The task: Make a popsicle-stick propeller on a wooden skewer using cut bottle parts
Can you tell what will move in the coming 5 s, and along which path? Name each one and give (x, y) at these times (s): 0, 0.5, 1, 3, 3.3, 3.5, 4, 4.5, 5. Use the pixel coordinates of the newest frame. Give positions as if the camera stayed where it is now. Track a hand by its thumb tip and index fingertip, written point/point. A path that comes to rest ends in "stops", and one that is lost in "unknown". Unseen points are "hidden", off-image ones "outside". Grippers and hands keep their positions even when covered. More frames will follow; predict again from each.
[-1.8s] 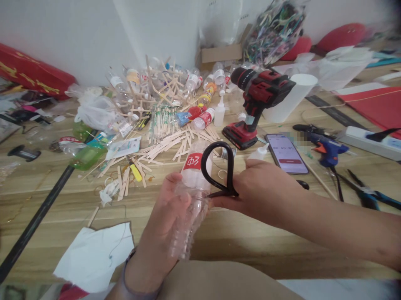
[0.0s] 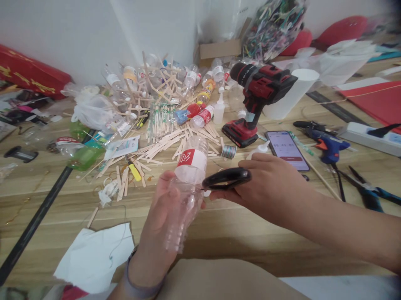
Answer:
clear plastic bottle with red and white label: (188, 187) (189, 188) (190, 187) (198, 176) (199, 175) (199, 174) (200, 172) (199, 170) (193, 165)
black scissors: (224, 182) (225, 187) (232, 191) (236, 199) (237, 204) (237, 207) (240, 204) (237, 202) (238, 206)
left hand: (179, 185)/(174, 175) (185, 186)/(176, 174) (190, 191)/(179, 178) (192, 197)/(194, 173) (198, 201)/(196, 170) (200, 202)/(199, 170) (199, 201)/(201, 172) (205, 195)/(206, 169) (207, 207)/(201, 181)
right hand: (211, 187)/(228, 183) (206, 194)/(235, 190) (207, 198)/(239, 200) (206, 204)/(238, 214) (204, 202)/(238, 221) (204, 202)/(239, 226) (207, 205)/(241, 223) (203, 207)/(239, 217) (205, 206)/(244, 226)

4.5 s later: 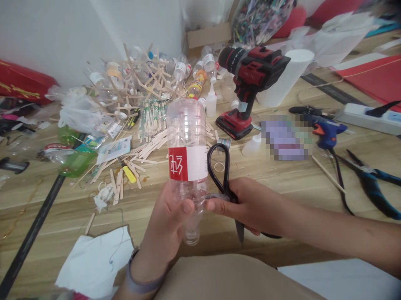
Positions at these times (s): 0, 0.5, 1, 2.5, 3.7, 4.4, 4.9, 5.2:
clear plastic bottle with red and white label: (189, 169) (182, 164) (175, 163) (167, 153) (168, 239) (187, 235) (189, 229) (194, 224)
black scissors: (232, 198) (233, 203) (232, 203) (233, 204) (230, 185) (226, 180) (235, 181) (234, 181)
left hand: (194, 196)/(197, 167) (197, 209)/(192, 180) (194, 210)/(187, 172) (203, 212)/(180, 175) (174, 189)/(188, 178) (198, 207)/(203, 175) (202, 207)/(197, 167) (201, 204)/(186, 162)
right hand: (197, 206)/(234, 214) (197, 206)/(239, 223) (201, 212)/(236, 224) (204, 199)/(239, 218) (215, 198)/(238, 183) (214, 190)/(232, 177) (210, 188)/(240, 189) (207, 184)/(235, 192)

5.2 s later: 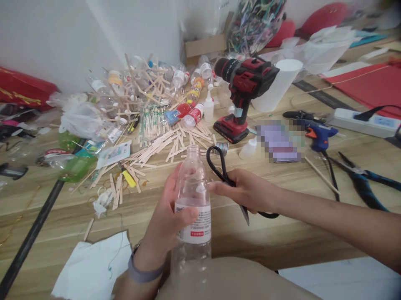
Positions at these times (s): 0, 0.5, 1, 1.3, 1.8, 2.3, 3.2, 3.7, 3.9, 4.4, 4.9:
clear plastic bottle with red and white label: (193, 226) (196, 224) (188, 227) (188, 228) (192, 234) (194, 231) (194, 228) (174, 225) (178, 233) (170, 235) (174, 234)
black scissors: (231, 183) (225, 180) (227, 178) (227, 178) (227, 183) (229, 185) (228, 181) (248, 186) (220, 172) (192, 168) (239, 186)
left hand: (200, 206)/(185, 165) (198, 204)/(174, 168) (188, 201)/(185, 170) (188, 201)/(188, 171) (196, 210)/(195, 174) (199, 208)/(190, 173) (193, 195)/(196, 175) (163, 198)/(193, 180) (168, 207)/(197, 182) (153, 219)/(180, 164) (162, 205)/(192, 192)
right hand: (205, 187)/(233, 194) (200, 183)/(227, 189) (202, 186)/(228, 185) (202, 187)/(227, 182) (206, 193)/(231, 187) (203, 191)/(231, 197) (202, 185)/(231, 189) (242, 171)/(223, 157) (232, 163)/(220, 151) (198, 182)/(203, 165) (241, 186)/(223, 175)

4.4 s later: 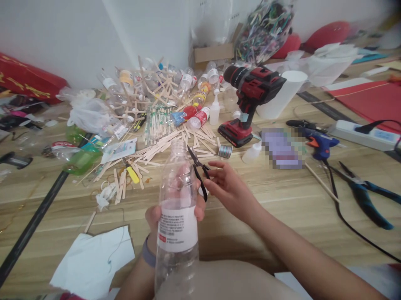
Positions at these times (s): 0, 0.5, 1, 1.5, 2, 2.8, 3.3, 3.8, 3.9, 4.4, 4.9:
clear plastic bottle with red and white label: (178, 227) (179, 227) (182, 232) (183, 234) (182, 231) (181, 226) (179, 221) (182, 230) stops
black scissors: (198, 167) (244, 186) (247, 185) (246, 185) (248, 195) (244, 196) (246, 192) (245, 187) (245, 187) (244, 189) (246, 196)
left hand: (164, 210)/(188, 161) (169, 199)/(197, 190) (181, 203)/(201, 182) (189, 202)/(212, 196) unknown
right hand: (203, 180)/(208, 165) (246, 186)/(229, 175) (260, 175)/(237, 173) (260, 173)/(242, 182) (255, 183)/(238, 188) (250, 202)/(231, 190) (237, 200)/(233, 184) (259, 174)/(243, 179) (257, 172)/(244, 178) (249, 175)/(243, 184) (246, 192)/(236, 191)

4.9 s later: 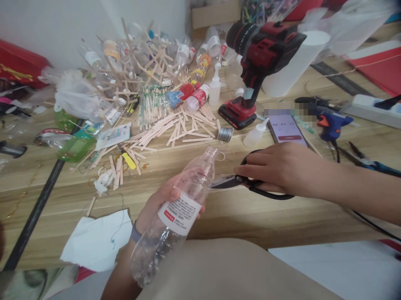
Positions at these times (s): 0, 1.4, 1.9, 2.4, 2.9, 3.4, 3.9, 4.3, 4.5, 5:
clear plastic bottle with red and white label: (176, 216) (163, 179) (159, 185) (165, 182) (179, 189) (178, 187) (177, 187) (176, 187) (180, 190) (183, 194)
black scissors: (246, 179) (221, 193) (222, 191) (223, 190) (225, 180) (221, 184) (221, 186) (221, 186) (221, 185) (230, 172)
left hand: (181, 192)/(204, 171) (197, 200)/(156, 155) (199, 198)/(175, 166) (194, 207)/(169, 162) (179, 208)/(163, 154) (184, 206)/(166, 154) (187, 208)/(163, 156) (187, 209)/(163, 157) (183, 208)/(166, 155) (174, 201)/(179, 156)
right hand: (246, 175)/(236, 175) (230, 194)/(225, 196) (242, 194)/(232, 202) (245, 189)/(231, 197) (219, 180)/(222, 177) (226, 184)/(222, 186) (226, 185)/(223, 188) (232, 185)/(225, 190) (227, 183)/(223, 188) (222, 169)/(225, 171)

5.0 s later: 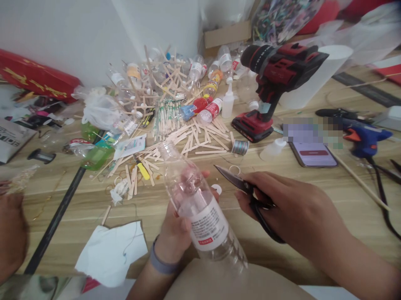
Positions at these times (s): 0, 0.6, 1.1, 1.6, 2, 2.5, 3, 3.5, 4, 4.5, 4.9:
clear plastic bottle with red and white label: (203, 215) (205, 212) (205, 212) (192, 222) (197, 222) (199, 223) (203, 222) (208, 223) (207, 224) (190, 207) (189, 183)
black scissors: (251, 192) (242, 206) (241, 205) (243, 195) (238, 196) (240, 191) (251, 178) (237, 176) (231, 173) (252, 182) (280, 193)
left hand: (195, 223)/(196, 172) (201, 226)/(189, 168) (203, 226)/(190, 168) (177, 197)/(207, 168) (184, 197)/(211, 172) (183, 197)/(211, 172) (190, 197)/(206, 171) (205, 201)/(208, 171) (193, 201)/(211, 182) (165, 177)/(181, 176) (162, 167)/(172, 166)
right hand: (243, 189)/(245, 190) (239, 202)/(239, 207) (238, 199)/(240, 206) (233, 193)/(236, 191) (232, 193)/(237, 196) (237, 189)/(239, 184) (228, 181)/(234, 178) (226, 178)/(223, 172) (231, 179)/(224, 162) unknown

